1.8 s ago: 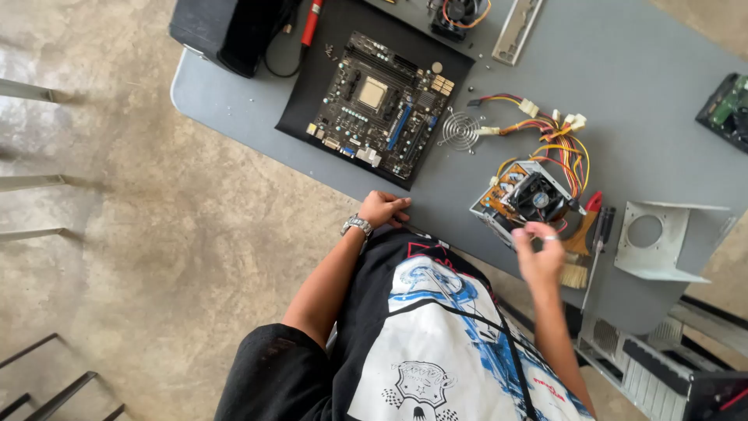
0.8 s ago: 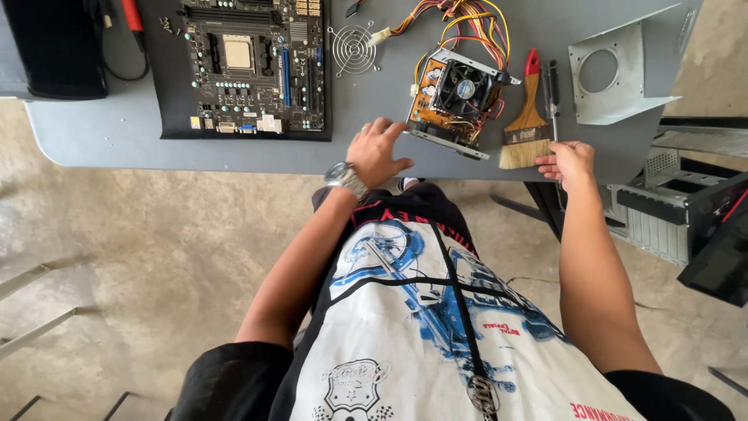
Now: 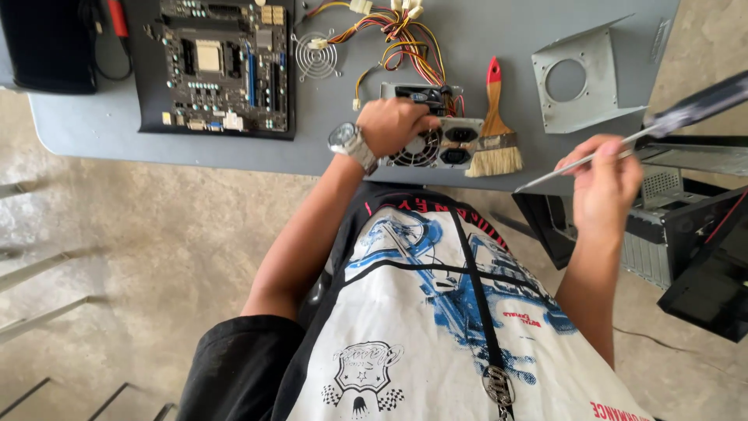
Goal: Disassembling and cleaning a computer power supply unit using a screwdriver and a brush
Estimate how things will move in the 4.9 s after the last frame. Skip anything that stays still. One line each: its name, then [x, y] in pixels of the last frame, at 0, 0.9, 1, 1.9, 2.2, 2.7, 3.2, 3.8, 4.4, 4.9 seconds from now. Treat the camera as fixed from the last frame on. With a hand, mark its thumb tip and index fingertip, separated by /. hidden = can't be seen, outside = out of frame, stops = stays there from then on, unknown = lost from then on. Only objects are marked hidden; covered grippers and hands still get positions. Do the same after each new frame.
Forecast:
screwdriver with clear and dark handle: [649, 131] [551, 79] [553, 73] [500, 101] [508, 106] [507, 103] [545, 85] outside [524, 63] [524, 103]
power supply unit with fan and colored cables: [428, 129] [444, 116] [444, 116] [455, 116] [454, 109] [449, 110] [442, 100] stops
left hand: [438, 119]/[414, 123] [445, 84]/[438, 86] [443, 83]/[438, 84] [463, 88]/[458, 83] [462, 85]/[455, 81] [447, 91]/[437, 94] [453, 82]/[441, 86] stops
right hand: [608, 141]/[582, 154] [502, 82]/[492, 81] [502, 78]/[492, 78] [468, 116]/[500, 30] [480, 112]/[507, 81] [506, 140]/[474, 83] [507, 76]/[485, 71] outside [462, 64]/[457, 84] [492, 124]/[516, 130]

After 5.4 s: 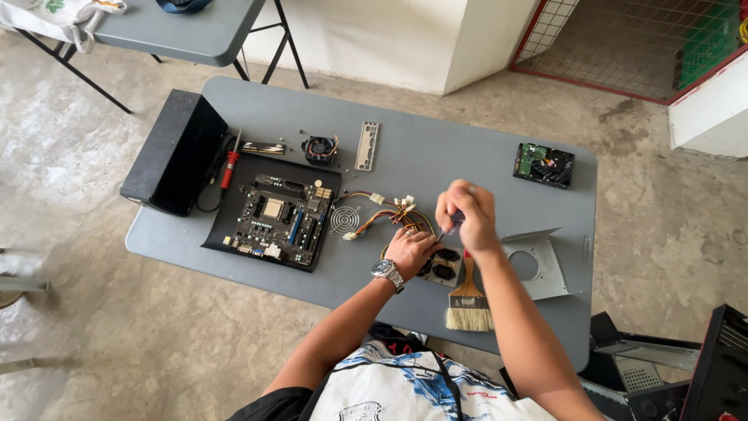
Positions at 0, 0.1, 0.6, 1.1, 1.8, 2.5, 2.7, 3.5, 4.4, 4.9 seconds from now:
screwdriver with clear and dark handle: [453, 222] [455, 221] [450, 219] [443, 215] [445, 223] [480, 214] [513, 238] [430, 227] [436, 225] [416, 222]
power supply unit with fan and colored cables: [430, 260] [430, 261] [429, 261] [425, 261] [418, 258] [406, 248] [400, 239] [371, 216] [377, 227] [390, 245]
left hand: [441, 245]/[434, 240] [442, 244]/[436, 240] [441, 245]/[435, 240] [442, 244]/[437, 238] [445, 242]/[440, 237] [449, 239]/[438, 237] [434, 234]/[431, 231] [395, 202]/[402, 215] [395, 203]/[403, 212] [375, 263]/[367, 263]
right hand: [457, 188]/[452, 214] [455, 216]/[468, 235] [449, 215]/[451, 235] [445, 171]/[430, 177] [461, 169]/[444, 196] [535, 200]/[516, 196] [565, 229]/[556, 241] [459, 218]/[455, 227] [467, 209]/[462, 218] [425, 235]/[413, 233]

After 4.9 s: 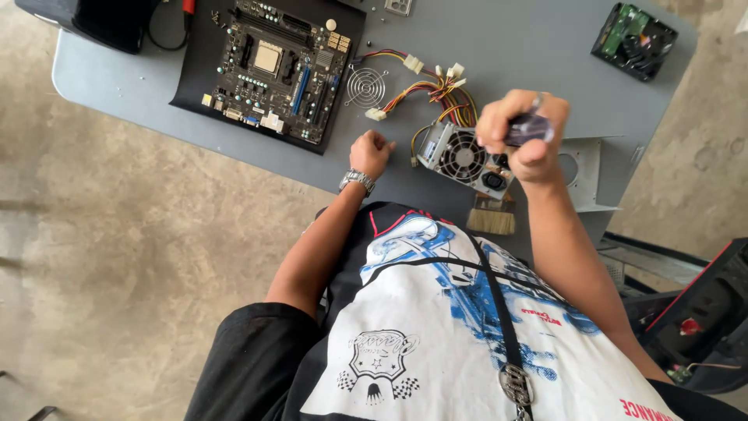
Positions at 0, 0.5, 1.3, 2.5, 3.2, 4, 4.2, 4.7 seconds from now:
screwdriver with clear and dark handle: [517, 131] [524, 119] [511, 152] [566, 115] [559, 118] [559, 122] [526, 104] [583, 119]
power supply unit with fan and colored cables: [467, 158] [491, 172] [490, 174] [526, 177] [517, 173] [500, 166] [494, 165] [503, 166]
left hand: [394, 146]/[383, 144] [469, 126]/[475, 111] [465, 122]/[466, 112] [495, 122]/[481, 128] [495, 122]/[478, 128] [469, 128]/[457, 135] [458, 121]/[446, 130] [478, 124]/[460, 133]
right hand: [537, 159]/[499, 142] [506, 141]/[501, 134] [515, 171]/[502, 134] [558, 79]/[539, 111] [557, 145]/[548, 133] [557, 132]/[555, 141] [510, 91]/[500, 80] [569, 123]/[572, 127]

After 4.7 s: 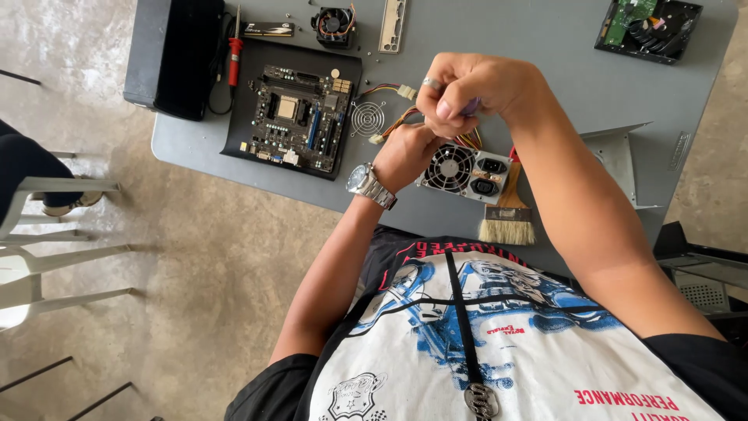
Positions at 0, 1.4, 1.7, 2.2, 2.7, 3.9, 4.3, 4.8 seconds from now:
screwdriver with clear and dark handle: [463, 111] [601, 170] [527, 205] [528, 208] [504, 184] [480, 178] [451, 202] [415, 204]
power supply unit with fan and colored cables: [463, 171] [464, 174] [462, 174] [462, 174] [460, 170] [462, 170] [459, 168] [452, 160]
left hand: [442, 137]/[428, 147] [440, 145]/[437, 144] [385, 156]/[383, 156] [405, 179]/[404, 175] [431, 193]/[415, 173] [433, 188]/[423, 177] [432, 187]/[422, 175] [429, 184]/[427, 169]
right hand: [444, 117]/[462, 121] [615, 140]/[617, 144] [499, 206]/[503, 195] [497, 205]/[501, 203] [506, 173]/[510, 179] [482, 171]/[488, 172] [421, 210]/[440, 214] [407, 244]/[414, 214]

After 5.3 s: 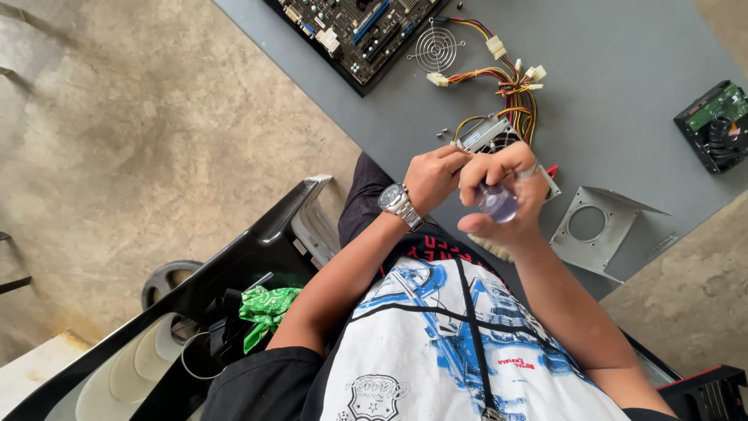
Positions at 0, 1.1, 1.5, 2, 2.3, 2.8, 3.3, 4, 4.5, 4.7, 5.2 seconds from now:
screwdriver with clear and dark handle: [492, 196] [486, 211] [482, 226] [500, 214] [503, 218] [506, 203] [506, 231] [515, 227] [523, 229] [526, 215] [512, 218]
power supply unit with fan and colored cables: [510, 158] [513, 164] [519, 170] [520, 168] [526, 170] [514, 175] [526, 174] [520, 171] stops
left hand: [468, 166]/[471, 164] [463, 187]/[478, 171] [469, 193]/[484, 175] [468, 185]/[476, 170] [481, 190]/[487, 179] [472, 179]/[473, 178] [484, 154]/[489, 162] [474, 185]/[484, 171] [468, 191]/[484, 176] [468, 210]/[478, 178] [467, 185]/[481, 175]
right hand: [461, 225]/[495, 186] [442, 239]/[463, 228] [436, 242]/[468, 239] [460, 227]/[475, 214] [468, 256]/[491, 241] [475, 212]/[484, 218] [449, 250]/[490, 224] [465, 277]/[485, 224] [516, 276]/[492, 227] [524, 216]/[494, 208] [476, 249]/[490, 197]

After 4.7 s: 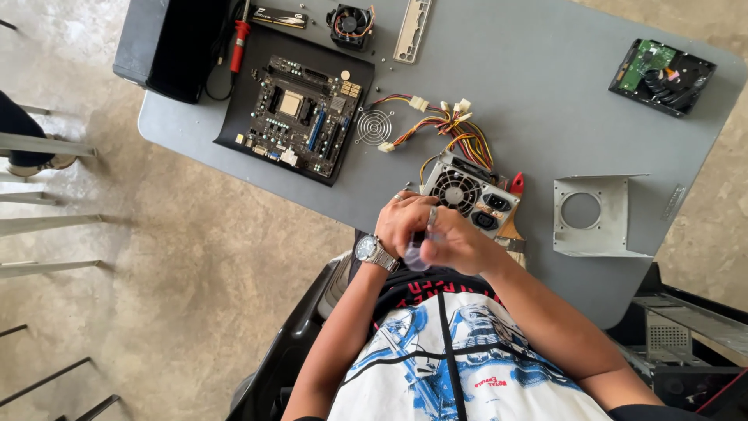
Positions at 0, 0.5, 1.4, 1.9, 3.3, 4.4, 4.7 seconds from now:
screwdriver with clear and dark handle: [417, 249] [412, 254] [518, 244] [513, 229] [543, 237] [470, 236] [475, 235]
power supply unit with fan and colored cables: [467, 198] [467, 196] [465, 196] [473, 193] [477, 185] stops
left hand: [429, 248]/[433, 216] [423, 226]/[436, 212] [437, 204]/[434, 197] [408, 197]/[403, 188] [480, 216]/[483, 193] stops
right hand: [405, 253]/[399, 251] [390, 290]/[390, 245] [472, 225]/[491, 194] [482, 216]/[503, 184] [599, 253]/[548, 238] [479, 293]/[454, 239] [480, 285]/[468, 240]

